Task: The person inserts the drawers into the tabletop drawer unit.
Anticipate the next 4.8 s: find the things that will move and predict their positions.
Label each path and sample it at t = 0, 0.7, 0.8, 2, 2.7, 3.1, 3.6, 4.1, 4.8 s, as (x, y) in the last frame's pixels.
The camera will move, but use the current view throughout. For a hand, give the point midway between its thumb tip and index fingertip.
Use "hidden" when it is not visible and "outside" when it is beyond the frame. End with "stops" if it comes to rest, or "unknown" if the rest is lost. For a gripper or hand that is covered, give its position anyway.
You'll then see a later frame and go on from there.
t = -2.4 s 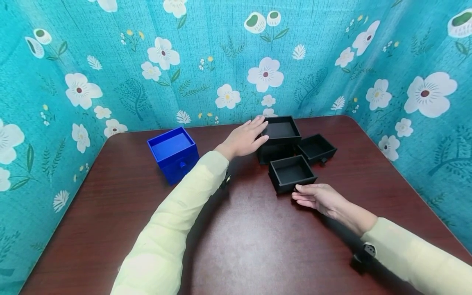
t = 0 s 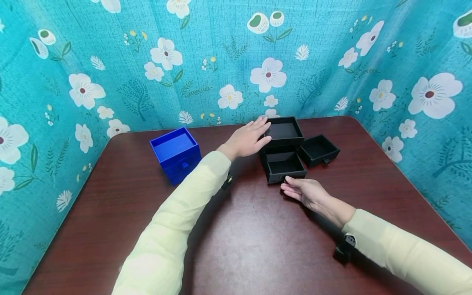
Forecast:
small black plastic drawer: (285, 166) (283, 163) (283, 162) (281, 159) stops
right hand: (290, 179) (287, 175) (287, 174) (283, 166) (282, 162) (282, 161) (282, 160) (282, 159) (288, 163)

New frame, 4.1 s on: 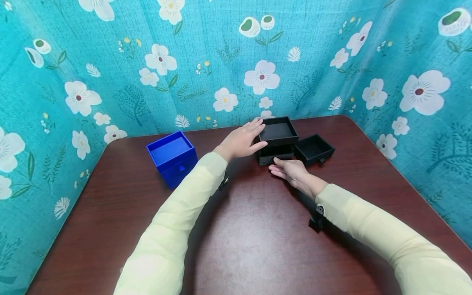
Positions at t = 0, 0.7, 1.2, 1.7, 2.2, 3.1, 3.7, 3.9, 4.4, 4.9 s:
right hand: (278, 160) (283, 163) (298, 165) (319, 165) (330, 163) (329, 161) (327, 161) (327, 160) (328, 160) (332, 162)

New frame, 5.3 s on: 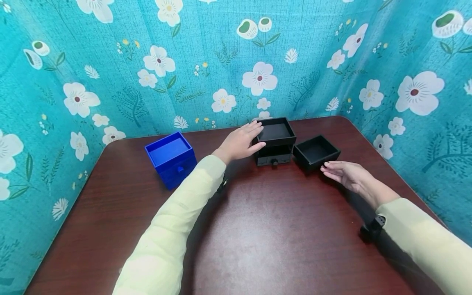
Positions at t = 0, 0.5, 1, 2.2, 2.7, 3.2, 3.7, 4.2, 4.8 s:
small black plastic drawer: (316, 153) (315, 154) (315, 157) (293, 163) (287, 163) (284, 161) (281, 160) stops
right hand: (331, 163) (327, 166) (326, 171) (304, 178) (297, 177) (294, 175) (291, 173) (288, 172) (288, 170)

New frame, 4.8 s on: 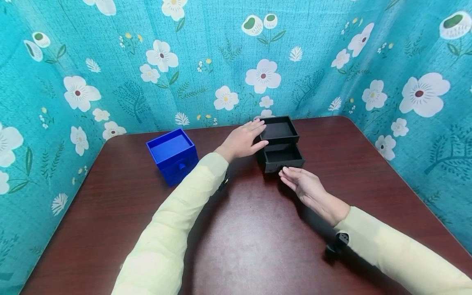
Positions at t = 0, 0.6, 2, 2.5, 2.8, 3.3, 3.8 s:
right hand: (291, 169) (288, 165) (285, 157) (285, 157) (285, 156) (284, 153) (283, 151)

